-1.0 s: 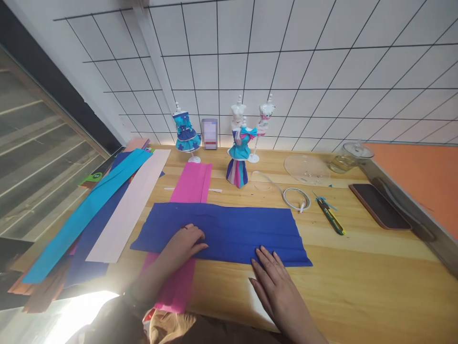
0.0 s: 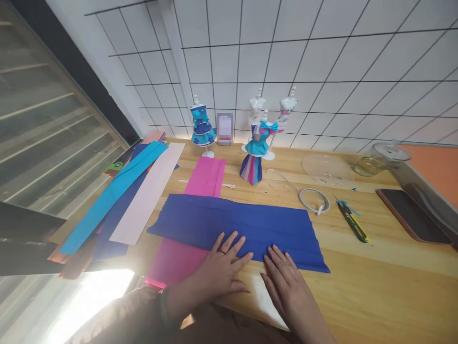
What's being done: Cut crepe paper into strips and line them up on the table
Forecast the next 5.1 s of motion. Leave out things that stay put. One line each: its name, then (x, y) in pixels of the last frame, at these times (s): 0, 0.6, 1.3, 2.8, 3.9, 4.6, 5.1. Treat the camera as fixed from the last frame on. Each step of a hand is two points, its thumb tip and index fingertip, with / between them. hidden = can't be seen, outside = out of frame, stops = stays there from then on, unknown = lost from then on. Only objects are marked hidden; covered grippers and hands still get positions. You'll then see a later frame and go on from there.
left hand: (247, 295)/(252, 256) (209, 271)/(207, 238) (197, 258)/(191, 233) unknown
right hand: (263, 276)/(261, 259) (251, 285)/(251, 258) (257, 280)/(257, 257) (289, 286)/(301, 256) (288, 283)/(297, 259) (257, 291)/(261, 258) (259, 285)/(262, 256)

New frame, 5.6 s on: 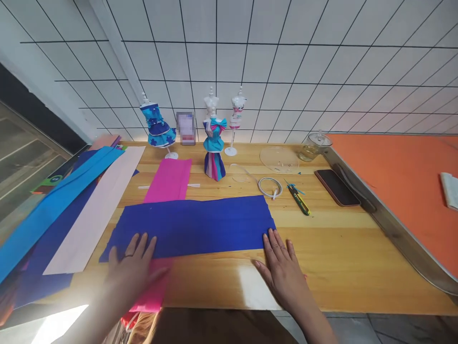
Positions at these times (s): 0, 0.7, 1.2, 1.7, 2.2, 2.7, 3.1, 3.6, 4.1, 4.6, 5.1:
yellow and black thread snips: (299, 201) (299, 201) (298, 195) (299, 215) (294, 238) (307, 244) (332, 246) (323, 248) (308, 243) (295, 235) (293, 233)
thin teal paper sliver: hidden hidden hidden (284, 208) (274, 216) (275, 216) (291, 228) (284, 225) stops
left hand: (164, 262)/(156, 237) (234, 239)/(233, 213) (243, 239)/(248, 221) (259, 232)/(260, 219) (279, 234)/(278, 234) (283, 228)/(282, 231) (299, 223)/(303, 221) (247, 219)/(247, 213) (251, 228)/(247, 220) (252, 231)/(247, 222) (251, 234)/(246, 227)
right hand: (256, 263)/(262, 235) (251, 252)/(258, 229) (299, 211)/(296, 205) (314, 222)/(303, 219) (309, 243)/(297, 239) (322, 251)/(309, 242) (345, 252)/(333, 246) (338, 255)/(326, 259) (319, 251)/(310, 257) (304, 238)/(298, 246) (300, 236)/(297, 243)

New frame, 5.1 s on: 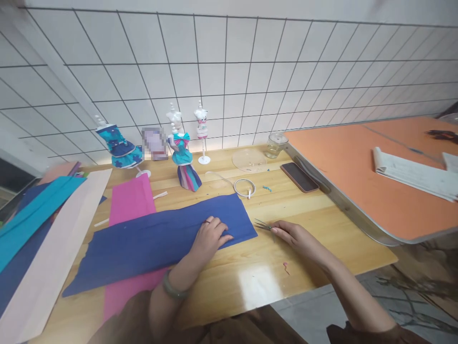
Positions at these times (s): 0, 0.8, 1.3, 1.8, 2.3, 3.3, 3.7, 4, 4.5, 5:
yellow and black thread snips: (268, 227) (271, 235) (270, 234) (269, 234) (262, 236) (263, 236) (260, 237) stops
right hand: (273, 229)/(273, 236) (273, 239)/(268, 233) (273, 238)/(267, 232) (275, 240)/(268, 230) (265, 239)/(259, 231) (267, 241)/(260, 233) (264, 241)/(257, 233) (266, 241)/(259, 235) (262, 242)/(255, 234) (262, 243)/(257, 235)

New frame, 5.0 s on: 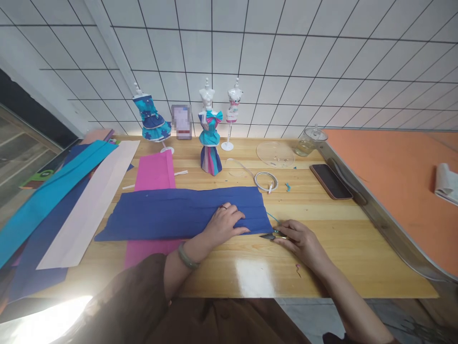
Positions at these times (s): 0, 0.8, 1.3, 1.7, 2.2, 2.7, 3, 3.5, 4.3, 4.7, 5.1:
yellow and black thread snips: (274, 236) (270, 237) (269, 236) (265, 236) (268, 235) (261, 235) stops
left hand: (250, 232)/(244, 220) (250, 233)/(244, 220) (249, 232)/(245, 220) (249, 232)/(244, 220) (249, 230)/(244, 220) (249, 230)/(244, 220) (249, 230)/(244, 220) (250, 232)/(244, 220) (244, 221)/(244, 221) stops
right hand: (277, 239)/(272, 230) (273, 240)/(270, 233) (271, 239)/(268, 235) (268, 240)/(265, 234) (270, 239)/(267, 236) (263, 239)/(262, 236) (265, 239)/(265, 235) (262, 240)/(263, 238) (261, 239)/(260, 234) (260, 239)/(260, 238) (262, 240)/(262, 239)

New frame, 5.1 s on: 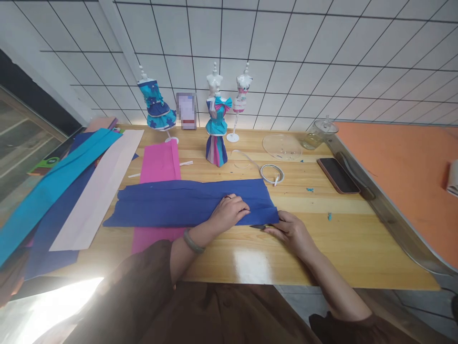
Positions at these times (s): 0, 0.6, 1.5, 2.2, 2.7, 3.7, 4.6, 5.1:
yellow and black thread snips: (264, 226) (260, 227) (258, 228) (253, 228) (253, 229) (250, 229) (250, 225) (251, 224)
wide dark blue crepe paper sheet: (194, 203) (193, 203) (193, 203) (192, 203) (191, 203) (184, 204) (187, 201) (188, 198)
left hand: (250, 212)/(249, 213) (250, 212)/(248, 212) (250, 212)/(247, 212) (249, 212)/(248, 212) (249, 212)/(248, 212) (249, 211)/(248, 212) (228, 222)/(238, 212) (228, 220)/(237, 209)
right hand: (267, 230)/(266, 229) (263, 230)/(261, 227) (259, 231)/(259, 229) (254, 231)/(256, 229) (254, 233)/(255, 228) (249, 234)/(249, 224) (248, 234)/(250, 221) (249, 233)/(251, 219)

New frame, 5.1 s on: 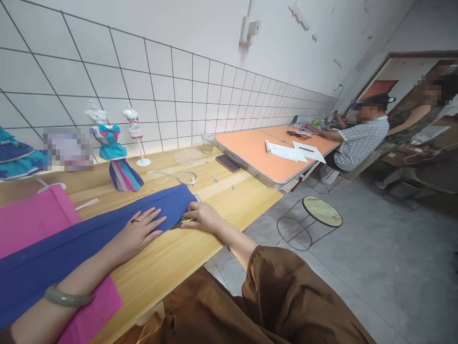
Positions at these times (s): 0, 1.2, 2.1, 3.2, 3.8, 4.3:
yellow and black thread snips: (182, 222) (183, 223) (176, 226) (172, 229) (168, 231) (162, 236)
wide dark blue crepe paper sheet: (99, 237) (101, 245) (98, 247) (101, 245) stops
right hand: (182, 229)/(182, 219) (185, 226)/(182, 220) (178, 228)/(178, 224) (173, 233)/(173, 227) (169, 235)/(170, 230) (163, 240)/(164, 233)

